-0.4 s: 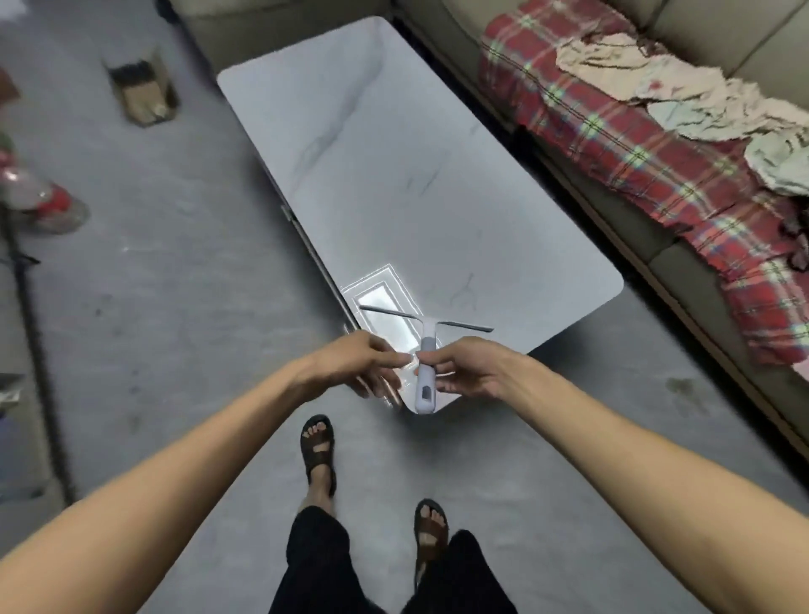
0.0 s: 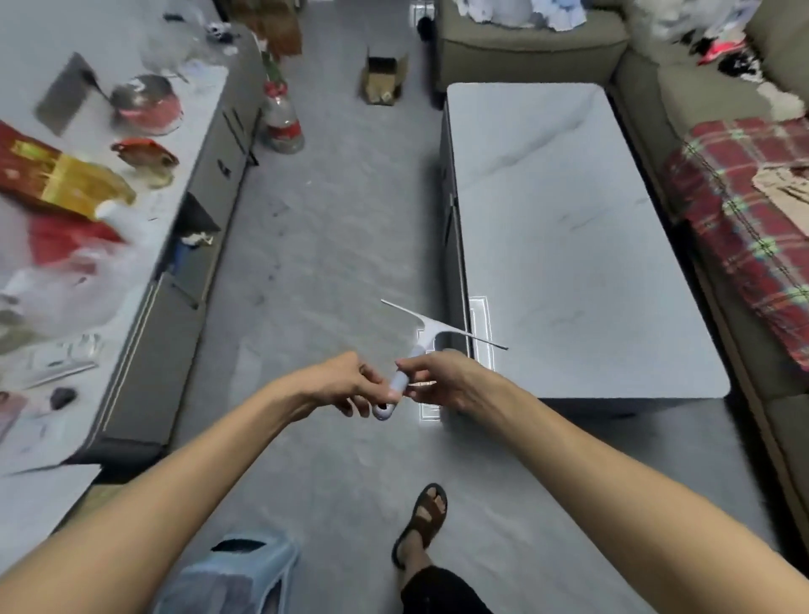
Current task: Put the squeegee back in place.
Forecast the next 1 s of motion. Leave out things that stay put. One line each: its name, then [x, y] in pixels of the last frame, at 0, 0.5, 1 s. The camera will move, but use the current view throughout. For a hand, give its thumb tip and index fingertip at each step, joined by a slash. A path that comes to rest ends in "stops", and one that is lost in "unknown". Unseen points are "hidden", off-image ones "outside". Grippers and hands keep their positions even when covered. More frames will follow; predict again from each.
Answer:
white squeegee: [422, 346] outside outside
left hand: [390, 408]/[378, 413] outside outside
right hand: [389, 372]/[396, 376] outside outside

